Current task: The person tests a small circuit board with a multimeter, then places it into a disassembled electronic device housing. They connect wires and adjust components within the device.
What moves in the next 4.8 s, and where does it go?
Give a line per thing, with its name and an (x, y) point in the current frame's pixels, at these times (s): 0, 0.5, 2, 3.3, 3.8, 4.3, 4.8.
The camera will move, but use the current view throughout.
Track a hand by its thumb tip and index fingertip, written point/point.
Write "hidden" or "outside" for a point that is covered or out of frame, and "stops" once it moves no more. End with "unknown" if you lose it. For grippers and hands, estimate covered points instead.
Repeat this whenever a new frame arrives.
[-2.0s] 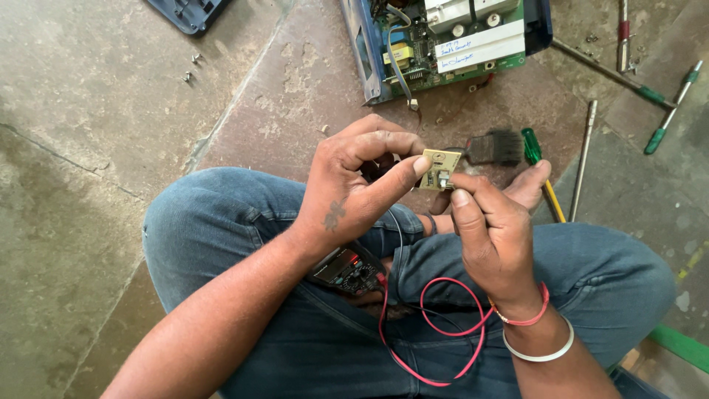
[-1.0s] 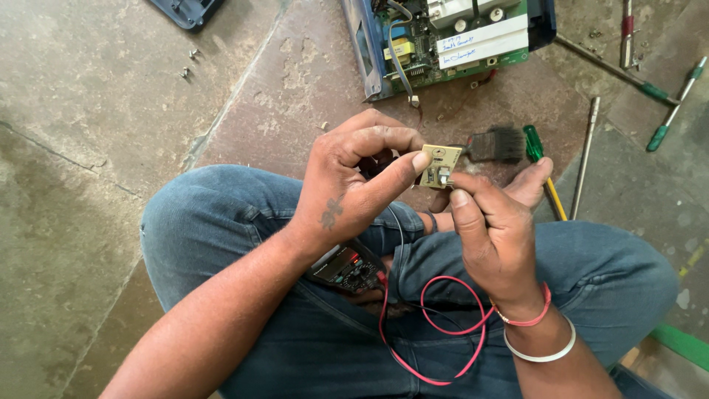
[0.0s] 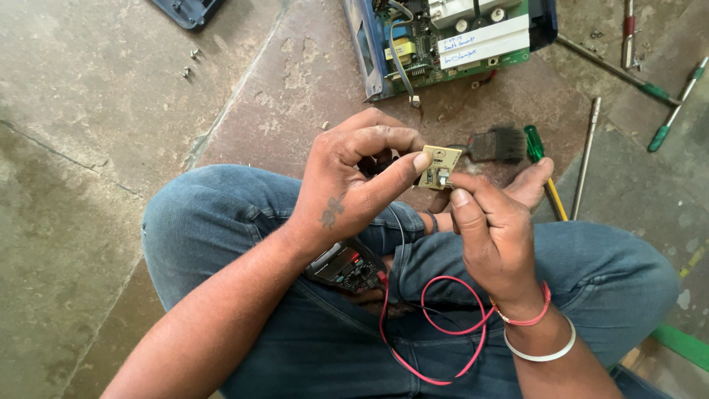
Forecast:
right hand: (457, 193)/(444, 179) (458, 194)/(442, 182) (440, 210)/(449, 186) (452, 191)/(444, 185) (452, 193)/(445, 185) (455, 190)/(445, 185) (442, 200)/(452, 191)

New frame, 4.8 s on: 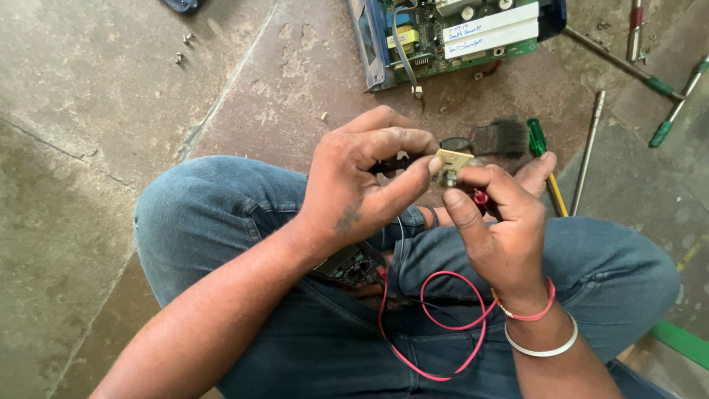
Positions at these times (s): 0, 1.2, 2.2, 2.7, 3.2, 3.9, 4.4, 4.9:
small beige and green circuit board: (452, 166) (446, 157) (437, 156) (437, 160) (449, 170) (445, 185) (421, 179) (310, 23)
red multimeter probe: (481, 197) hidden (480, 188) (471, 172) (481, 169) (464, 185) (434, 187) (394, 194)
black multimeter probe: (390, 165) (379, 154) (371, 147) (371, 139) (361, 130) hidden hidden hidden
left hand: (432, 163)/(430, 143) (428, 149)/(424, 138) (424, 149)/(419, 137) (425, 153)/(419, 137) (426, 148)/(410, 139) (389, 189)/(384, 154) (403, 186)/(390, 176) (301, 55)/(299, 52)
right hand: (447, 194)/(458, 185) (455, 183)/(449, 175) (447, 182)/(456, 161) (450, 170)/(451, 151) (463, 172)/(457, 166) (459, 186)/(458, 176) (427, 201)/(432, 186) (404, 211)/(398, 195)

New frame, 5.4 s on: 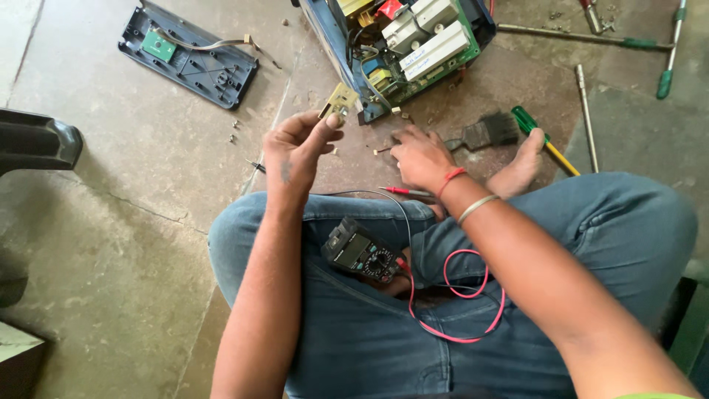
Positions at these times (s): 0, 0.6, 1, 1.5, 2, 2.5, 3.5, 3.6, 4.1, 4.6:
small beige and green circuit board: (339, 102) (308, 96) (329, 105) (342, 97) (366, 95) (355, 89) (366, 104) (368, 105) (369, 111) (373, 118)
thin wire with white connectors: (405, 131) (407, 151) (397, 130) (356, 163) (373, 171) (390, 178) (407, 161) (405, 163) (378, 134) (380, 141)
left hand: (330, 119)/(332, 118) (298, 108)/(314, 117) (316, 115)/(336, 123) (324, 109)/(342, 114) (344, 110)/(359, 112) (343, 108)/(353, 103) (357, 122)/(362, 115) (359, 122)/(365, 116) (358, 122)/(365, 106) (361, 122)/(371, 116)
right hand: (402, 164)/(395, 156) (418, 163)/(405, 146) (409, 155)/(400, 142) (362, 182)/(364, 153) (355, 178)/(357, 167) (385, 140)/(379, 134) (403, 125)/(391, 127) (402, 126)/(393, 128) (395, 130)/(395, 119) (397, 129)/(396, 120)

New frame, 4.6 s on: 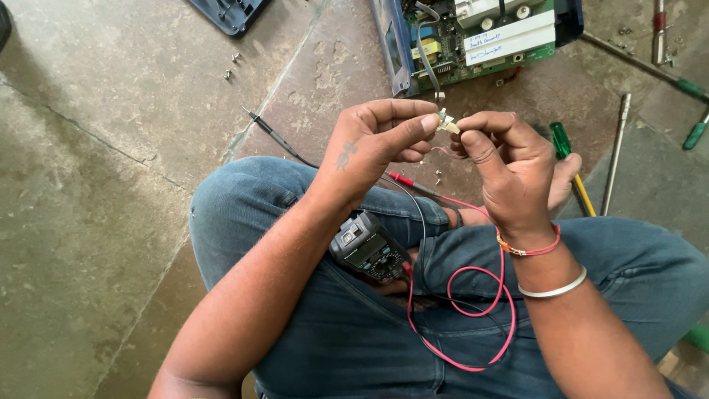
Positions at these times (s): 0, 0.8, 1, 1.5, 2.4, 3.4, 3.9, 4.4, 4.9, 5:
small beige and green circuit board: (441, 116) (435, 115) (436, 115) (433, 115) (433, 122) (432, 118) (452, 119) (414, 102) (465, 147) (485, 154)
thin wire with white connectors: (445, 149) (446, 150) (445, 147) (455, 133) (459, 139) (442, 140) (427, 137) (414, 134) hidden hidden
left hand: (429, 120)/(434, 110) (434, 128)/(433, 117) (430, 122)/(435, 115) (433, 131)/(428, 82) (434, 146)/(433, 94) (430, 140)/(431, 85) (427, 143)/(429, 80) (393, 115)/(385, 92) (403, 150)/(409, 134) (391, 130)/(397, 120)
right hand: (465, 136)/(466, 124) (465, 136)/(464, 125) (464, 137)/(465, 122) (463, 136)/(465, 123) (465, 141)/(464, 129) (447, 147)/(450, 135) (435, 156)/(430, 143) (439, 153)/(440, 150) (447, 163)/(449, 158) (447, 165)/(446, 158)

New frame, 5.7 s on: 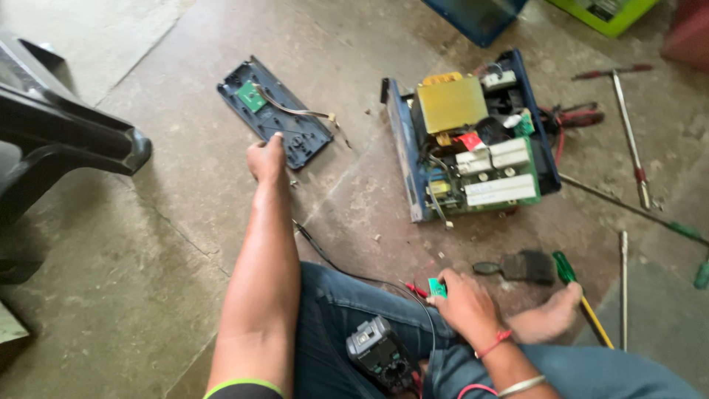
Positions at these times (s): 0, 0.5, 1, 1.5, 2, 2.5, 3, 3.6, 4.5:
small beige and green circuit board: (438, 288) (430, 288) (430, 300) hidden hidden hidden (433, 315) hidden hidden
dark blue housing panel with ribbon cable: (275, 112) (268, 109) (287, 113) (397, 251) (409, 248) (396, 219) (362, 251) (378, 248) (380, 251)
black paintbrush: (518, 267) (518, 267) (518, 267) (518, 267) (518, 267) (518, 267) (509, 254) (441, 267) (599, 216)
left hand: (279, 134)/(265, 142) (272, 140)/(262, 142) (287, 133)/(286, 131) (364, 277)/(373, 221) (380, 347)/(393, 262) (370, 303)/(374, 234) (371, 296)/(366, 226) (392, 298)/(380, 226) (379, 297)/(389, 235)
right hand: (432, 298)/(441, 281) (427, 299)/(440, 276) (428, 301)/(436, 285) (451, 304)/(454, 281) (498, 279)/(486, 262) (458, 272)/(456, 265) (510, 256)/(511, 249) (454, 272)/(461, 253) (614, 237)/(619, 226)

